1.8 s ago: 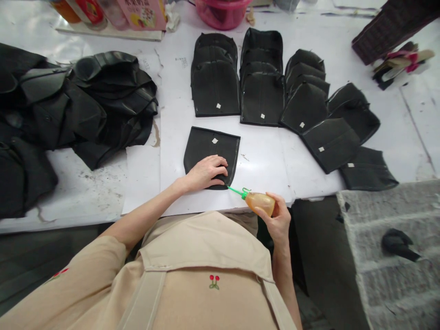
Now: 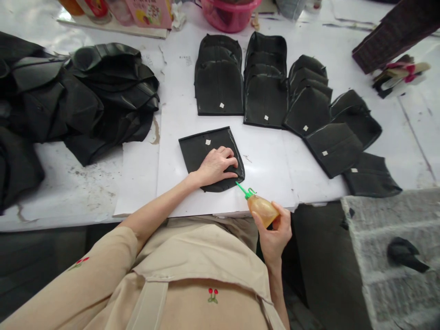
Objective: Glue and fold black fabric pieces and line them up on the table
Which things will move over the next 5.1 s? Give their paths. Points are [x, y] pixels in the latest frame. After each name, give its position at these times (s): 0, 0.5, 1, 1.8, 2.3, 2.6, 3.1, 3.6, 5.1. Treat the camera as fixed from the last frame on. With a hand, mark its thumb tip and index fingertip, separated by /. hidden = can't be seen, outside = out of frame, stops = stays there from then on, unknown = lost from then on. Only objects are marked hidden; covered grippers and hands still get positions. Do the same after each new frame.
glue bottle with green nozzle: [261, 209] [258, 211] [254, 213] [238, 214] [232, 213] [231, 214] [239, 213] [251, 215] [260, 216]
left hand: [237, 175]/[234, 167] [219, 184]/[221, 172] [216, 189]/[222, 173] [213, 184]/[224, 173] [213, 183]/[223, 175] [213, 183]/[222, 174] [214, 183]/[223, 174] [218, 182]/[225, 172] [234, 181]/[233, 163]
right hand: [254, 213]/[271, 204] [251, 216]/[267, 206] [246, 219]/[262, 207] [232, 221]/[248, 207] [226, 219]/[240, 205] [226, 221]/[240, 206] [231, 220]/[247, 207] [245, 221]/[261, 210] [251, 219]/[271, 212]

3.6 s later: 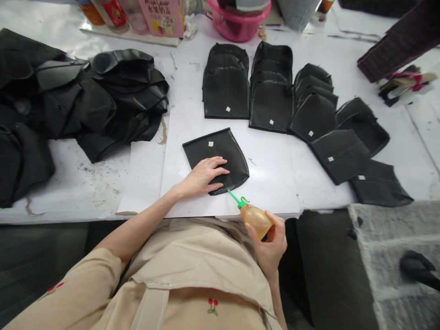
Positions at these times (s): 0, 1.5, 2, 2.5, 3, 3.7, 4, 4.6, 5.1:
glue bottle with green nozzle: [254, 218] [264, 220] [262, 221] [262, 220] [252, 219] [244, 217] [240, 215] [226, 207] [216, 200]
left hand: [222, 184]/[229, 174] [238, 183]/[237, 165] [237, 181]/[237, 165] [241, 181]/[237, 166] [240, 181]/[237, 166] [237, 172]/[233, 162] [198, 162]/[196, 156] [195, 164]/[193, 166] [195, 163]/[193, 166]
right hand: [248, 224]/[265, 213] [255, 223]/[275, 217] [252, 222]/[273, 218] [251, 222]/[273, 217] [243, 222]/[263, 216] [235, 220]/[254, 212] [232, 219]/[250, 209] [221, 213]/[234, 200] [212, 206]/[223, 192]

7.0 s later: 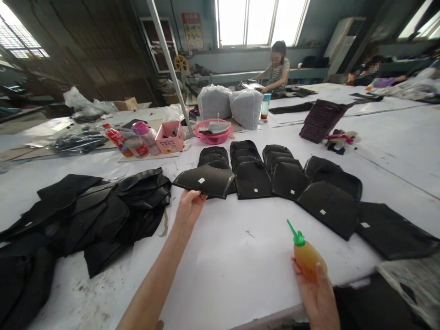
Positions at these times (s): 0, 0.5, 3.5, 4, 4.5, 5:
glue bottle with green nozzle: [308, 258] [309, 259] [303, 251] [297, 252] [302, 254] [296, 253]
black fabric piece with white sticker: [207, 181] [213, 183] [212, 190] stops
black fabric piece with white sticker: hidden hidden [149, 215] [169, 280] [147, 265] [151, 270]
left hand: [201, 190]/[197, 179] [215, 198]/[210, 192] [156, 236]/[162, 236] [189, 306]/[178, 315] [77, 244]/[67, 240] [153, 269]/[143, 256]
right hand: [316, 257]/[307, 251] [315, 261]/[307, 251] [308, 255]/[302, 247] [303, 253]/[299, 248] [303, 255]/[299, 247] [298, 255]/[296, 245]

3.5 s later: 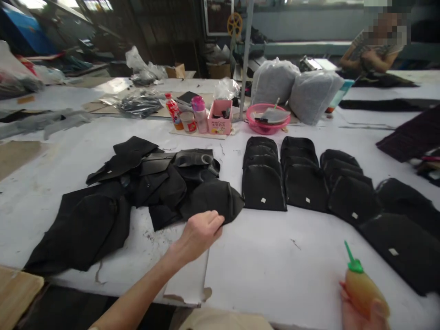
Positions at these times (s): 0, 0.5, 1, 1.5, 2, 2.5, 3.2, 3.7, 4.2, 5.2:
glue bottle with green nozzle: [364, 291] [358, 290] [367, 297] [360, 293] [360, 291] [361, 293] [351, 294] [325, 278] [319, 270] [320, 275]
black fabric piece with white sticker: [212, 202] [220, 263] [201, 242] [200, 244] [198, 239] [229, 290] [250, 261] stops
left hand: [218, 224]/[222, 225] [239, 294]/[227, 295] [156, 209]/[150, 203] [202, 244]/[195, 230] [188, 228]/[190, 231] [241, 242]/[236, 232] [273, 241]/[271, 238] [275, 267]/[275, 237] stops
right hand: [373, 300]/[362, 285] [372, 298]/[360, 286] [374, 301]/[360, 286] [369, 300]/[358, 282] [368, 300]/[359, 283] [369, 301]/[359, 283] [361, 301]/[353, 285] [322, 282]/[338, 272] [310, 273]/[331, 262] [312, 277]/[329, 265]

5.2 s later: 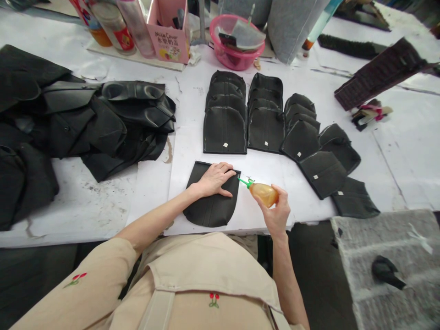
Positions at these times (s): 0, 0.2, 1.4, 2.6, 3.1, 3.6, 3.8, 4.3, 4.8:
glue bottle with green nozzle: [263, 193] [263, 197] [262, 218] [260, 237] [258, 243] [257, 247] [258, 243] [263, 243] [272, 242]
black fabric piece with white sticker: [212, 193] [212, 194] [212, 193] [212, 193] [212, 192] [213, 191] [213, 191] [213, 190] [222, 187]
left hand: [232, 195]/[235, 175] [231, 195]/[235, 175] [231, 195]/[235, 175] [225, 196]/[233, 180] [220, 222]/[226, 210] [219, 222]/[226, 209] [219, 222]/[226, 208] [224, 217]/[228, 206] [240, 207]/[240, 198]
right hand: [257, 196]/[271, 186] [256, 200]/[271, 189] [255, 220]/[271, 210] [252, 241]/[270, 228] [251, 248]/[268, 234] [251, 254]/[267, 237] [254, 248]/[267, 234] [258, 248]/[272, 234] [267, 245]/[284, 238]

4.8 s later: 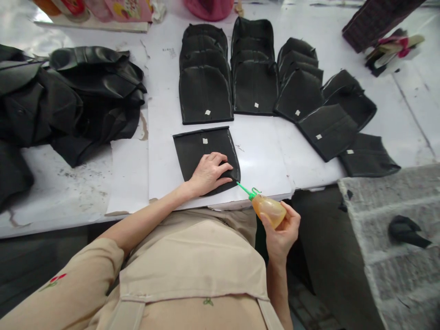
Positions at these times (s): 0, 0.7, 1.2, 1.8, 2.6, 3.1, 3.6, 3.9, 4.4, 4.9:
glue bottle with green nozzle: [268, 210] [264, 210] [257, 214] [253, 217] [246, 217] [244, 218] [246, 217] [266, 216] [267, 222] [266, 223]
black fabric piece with white sticker: [208, 159] [208, 160] [208, 160] [209, 159] [211, 158] [212, 158] [212, 157] [215, 158] [221, 158] [221, 161]
left hand: [230, 179]/[231, 169] [231, 178]/[232, 168] [231, 177]/[232, 167] [216, 182]/[219, 171] [213, 183]/[221, 171] [216, 182]/[222, 170] [216, 180]/[222, 170] [226, 179]/[229, 167] [238, 178]/[237, 165] [237, 180]/[237, 166]
right hand: [261, 214]/[281, 204] [254, 215]/[278, 206] [248, 219]/[269, 208] [244, 222]/[265, 209] [238, 224]/[258, 209] [236, 224]/[255, 209] [238, 223]/[257, 208] [264, 218]/[280, 211] [258, 225]/[282, 219] [253, 223]/[279, 221]

